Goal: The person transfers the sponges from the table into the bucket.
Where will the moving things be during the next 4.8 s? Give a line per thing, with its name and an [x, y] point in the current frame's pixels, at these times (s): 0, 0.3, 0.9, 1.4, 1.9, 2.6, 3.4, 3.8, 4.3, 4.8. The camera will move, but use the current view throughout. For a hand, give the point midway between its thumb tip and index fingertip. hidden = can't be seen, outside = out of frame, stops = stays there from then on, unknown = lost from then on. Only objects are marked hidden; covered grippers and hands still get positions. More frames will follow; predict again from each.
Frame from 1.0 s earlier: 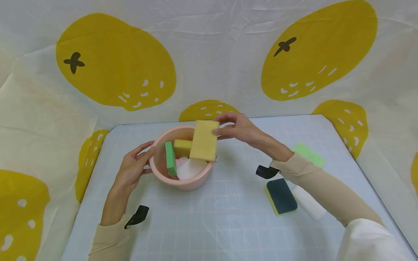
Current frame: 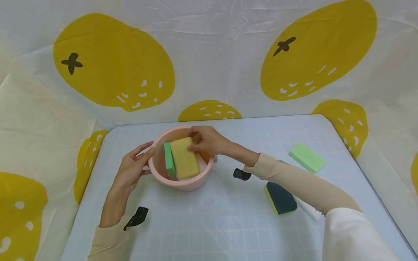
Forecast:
right hand: [185, 143] [182, 144] [190, 143] [201, 141] [218, 144] [240, 152] [260, 167] [267, 177] [277, 186] [278, 187]

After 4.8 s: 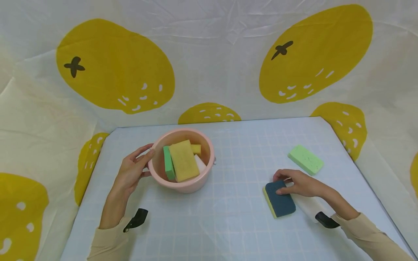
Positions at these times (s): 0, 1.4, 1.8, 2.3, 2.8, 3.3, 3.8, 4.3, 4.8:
dark green and yellow scouring sponge: [279, 199] [263, 178] [256, 168] [244, 158] [227, 149] [209, 148] [195, 151] [191, 159] [193, 156]
right hand: [277, 189] [265, 167] [259, 157] [247, 145] [230, 137] [211, 135] [196, 138] [188, 147] [192, 147]

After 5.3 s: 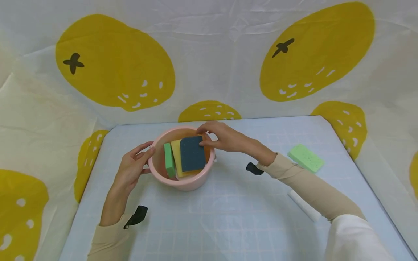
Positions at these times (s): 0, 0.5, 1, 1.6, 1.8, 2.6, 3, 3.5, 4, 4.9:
right hand: [197, 141] [214, 137] [229, 136] [251, 133] [258, 134] [283, 137] [295, 140] [306, 146] [309, 152] [308, 152]

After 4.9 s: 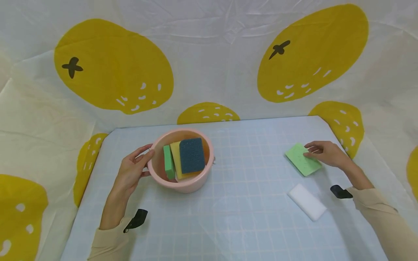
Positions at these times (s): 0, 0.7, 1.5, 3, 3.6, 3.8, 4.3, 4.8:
light green cellulose sponge: [303, 159] [295, 145] [277, 131] [229, 125] [205, 131] [196, 134] [178, 147] [170, 155]
right hand: [306, 152] [302, 138] [286, 124] [237, 118] [211, 123] [203, 126] [183, 138] [172, 146]

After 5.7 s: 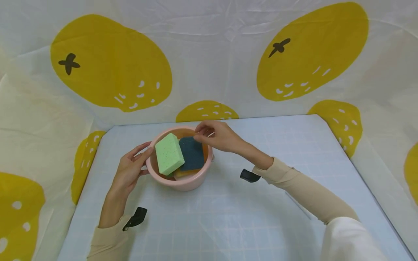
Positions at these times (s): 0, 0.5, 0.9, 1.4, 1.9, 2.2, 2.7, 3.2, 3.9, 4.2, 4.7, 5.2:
white foam sponge: [299, 206] [299, 206] [299, 206] [299, 206] [299, 206] [299, 206] [299, 206] [299, 206] [304, 201] [301, 203] [289, 190] [278, 176]
right hand: [194, 137] [211, 136] [224, 137] [244, 139] [263, 144] [273, 150] [287, 166] [294, 181] [296, 189] [294, 189] [289, 176] [281, 162]

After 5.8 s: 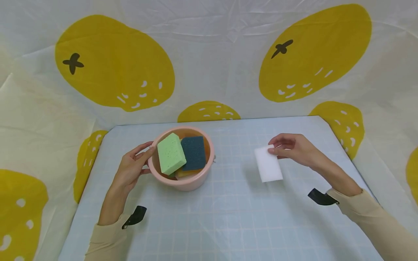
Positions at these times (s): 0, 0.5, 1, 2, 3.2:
white foam sponge: [268, 163] [253, 153] [236, 147] [197, 150] [192, 152]
right hand: [271, 149] [257, 138] [240, 132] [199, 133] [199, 136]

